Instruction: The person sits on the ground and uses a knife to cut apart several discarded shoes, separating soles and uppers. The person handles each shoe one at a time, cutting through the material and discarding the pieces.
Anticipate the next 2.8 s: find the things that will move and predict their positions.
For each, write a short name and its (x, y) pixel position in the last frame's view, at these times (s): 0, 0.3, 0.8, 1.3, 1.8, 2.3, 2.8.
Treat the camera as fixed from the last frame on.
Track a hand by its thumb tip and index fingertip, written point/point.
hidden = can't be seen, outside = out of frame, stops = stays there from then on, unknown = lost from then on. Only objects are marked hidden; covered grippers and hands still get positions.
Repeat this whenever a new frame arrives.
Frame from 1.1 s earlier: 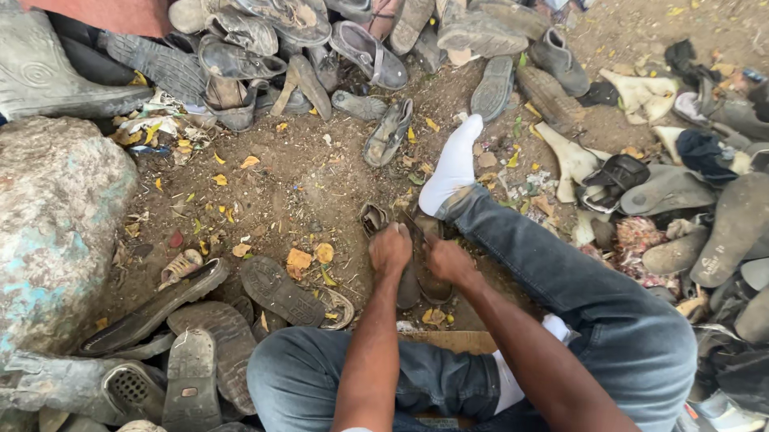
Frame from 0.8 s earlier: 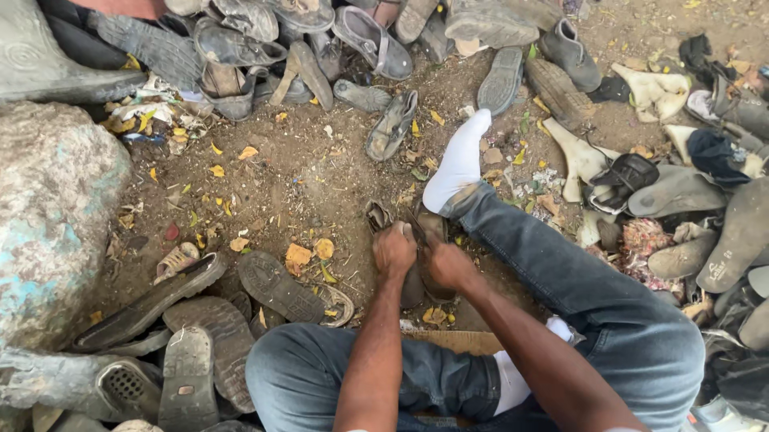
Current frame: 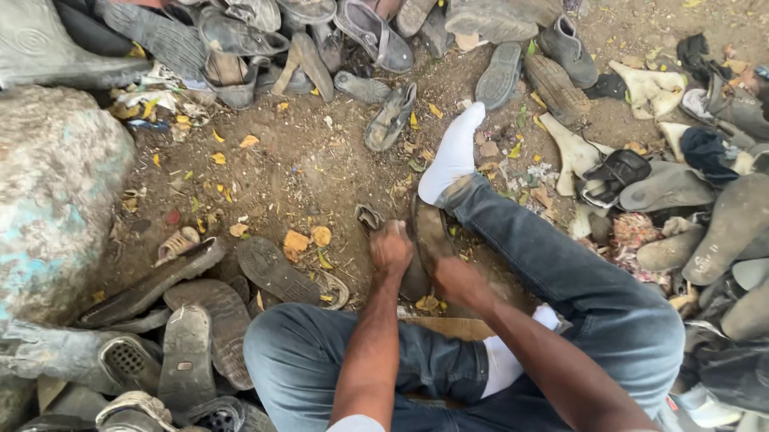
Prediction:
dark brown shoe upper: (396, 254) (392, 262) (382, 273) (421, 238) (353, 229) outside hidden
knife: hidden (431, 270) (450, 312) (452, 266) (445, 286) (434, 274) (455, 259)
left hand: (402, 222)/(395, 227) (393, 228)/(385, 236) (377, 236)/(368, 244) (438, 229)/(423, 203) (363, 201)/(348, 202) outside (423, 253)/(413, 262)
right hand: (432, 275)/(432, 258) (434, 290)/(434, 281) (455, 323)/(447, 304) (454, 274)/(453, 260) (450, 301)/(450, 286) (447, 306)/(449, 296) (461, 272)/(466, 271)

